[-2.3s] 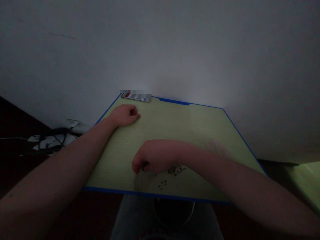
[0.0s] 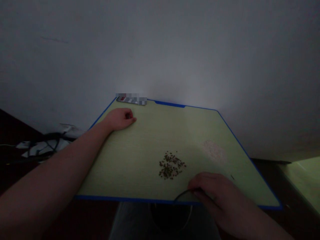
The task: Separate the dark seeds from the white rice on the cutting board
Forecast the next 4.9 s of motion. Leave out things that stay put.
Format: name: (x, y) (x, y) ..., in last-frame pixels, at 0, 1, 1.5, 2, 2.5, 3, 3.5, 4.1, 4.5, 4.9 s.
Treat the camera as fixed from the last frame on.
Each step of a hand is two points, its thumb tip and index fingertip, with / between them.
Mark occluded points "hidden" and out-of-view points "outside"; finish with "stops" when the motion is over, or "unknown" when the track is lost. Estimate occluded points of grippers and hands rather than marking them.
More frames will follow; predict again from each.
clear plastic protractor: (189, 194) (182, 172) (178, 173) (177, 175) (175, 181) (172, 186) (185, 193) (177, 138) (170, 147) (167, 157)
right hand: (199, 191)/(188, 195) (194, 175)/(181, 172) (193, 176)/(180, 172) (190, 177)/(176, 174) (189, 181)/(175, 180) (182, 182)/(170, 183) (197, 188)/(188, 190) (185, 141)/(181, 137) (175, 145)/(170, 143) (174, 153)/(167, 151)

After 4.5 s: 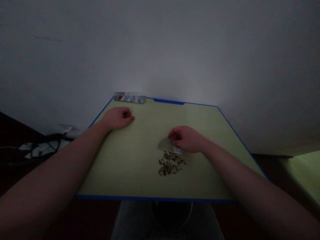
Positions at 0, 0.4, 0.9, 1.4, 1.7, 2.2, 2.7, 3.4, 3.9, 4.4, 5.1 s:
clear plastic protractor: (169, 145) (166, 155) (172, 162) (193, 150) (198, 149) (202, 167) (202, 167) (199, 173) (200, 169) (209, 162) (212, 155)
right hand: (175, 143)/(169, 141) (173, 151)/(166, 149) (181, 161)/(174, 158) (198, 153)/(195, 147) (205, 152)/(200, 147) (209, 164)/(203, 164) (212, 167)/(205, 165) (209, 172)/(200, 170) (209, 168)/(201, 166) (217, 164)/(212, 160) (218, 156)/(214, 152)

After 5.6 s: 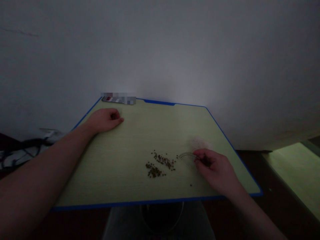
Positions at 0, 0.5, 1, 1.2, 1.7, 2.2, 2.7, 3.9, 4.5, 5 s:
clear plastic protractor: (189, 159) (196, 149) (186, 159) (193, 167) (187, 164) (185, 168) (178, 168) (172, 189) (196, 162) (169, 162)
right hand: (197, 159)/(192, 154) (200, 151)/(196, 148) (193, 156)/(187, 154) (199, 163)/(192, 161) (193, 162)/(186, 159) (193, 164)/(186, 162) (188, 163)/(178, 161) (183, 188)/(173, 186) (204, 165)/(199, 160) (180, 162)/(173, 156)

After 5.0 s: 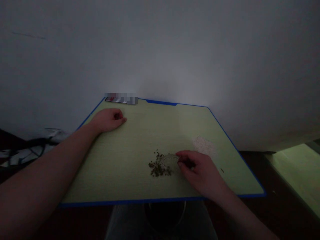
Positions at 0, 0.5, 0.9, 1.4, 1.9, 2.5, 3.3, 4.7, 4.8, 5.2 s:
clear plastic protractor: (172, 161) (185, 163) (187, 170) (184, 176) (183, 179) (184, 184) (178, 180) (188, 171) (189, 174) (190, 169)
right hand: (183, 162)/(175, 156) (193, 166)/(187, 160) (196, 171)/(189, 167) (194, 175)/(186, 171) (194, 180)/(184, 176) (196, 185)/(187, 182) (190, 181)/(180, 177) (196, 173)/(190, 169) (197, 175)/(191, 171) (198, 169)/(194, 165)

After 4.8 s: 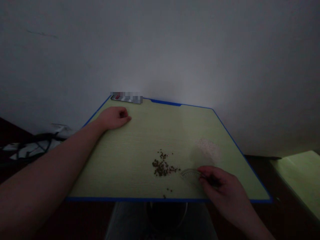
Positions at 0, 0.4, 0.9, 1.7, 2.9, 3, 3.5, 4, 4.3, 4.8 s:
clear plastic protractor: (193, 175) (193, 170) (192, 171) (192, 172) (190, 166) (190, 166) (194, 157) (202, 149) (179, 146) (184, 156)
right hand: (200, 176)/(194, 172) (202, 170)/(197, 166) (200, 171)/(194, 167) (201, 172)/(194, 168) (198, 167)/(191, 163) (198, 166)/(191, 162) (200, 159)/(196, 154) (205, 150)/(202, 146) (187, 146)/(181, 142) (191, 157)/(186, 153)

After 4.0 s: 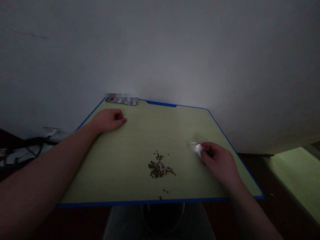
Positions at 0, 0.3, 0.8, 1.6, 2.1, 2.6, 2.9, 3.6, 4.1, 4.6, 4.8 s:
clear plastic protractor: (198, 149) (175, 147) (180, 156) (188, 171) (187, 175) (187, 173) (189, 172) (187, 167) (185, 175) stops
right hand: (200, 150)/(197, 146) (183, 147)/(176, 143) (187, 157)/(182, 154) (195, 171)/(190, 169) (197, 176)/(191, 172) (196, 174)/(190, 170) (199, 172)/(193, 168) (195, 168)/(190, 165) (193, 175)/(187, 171) stops

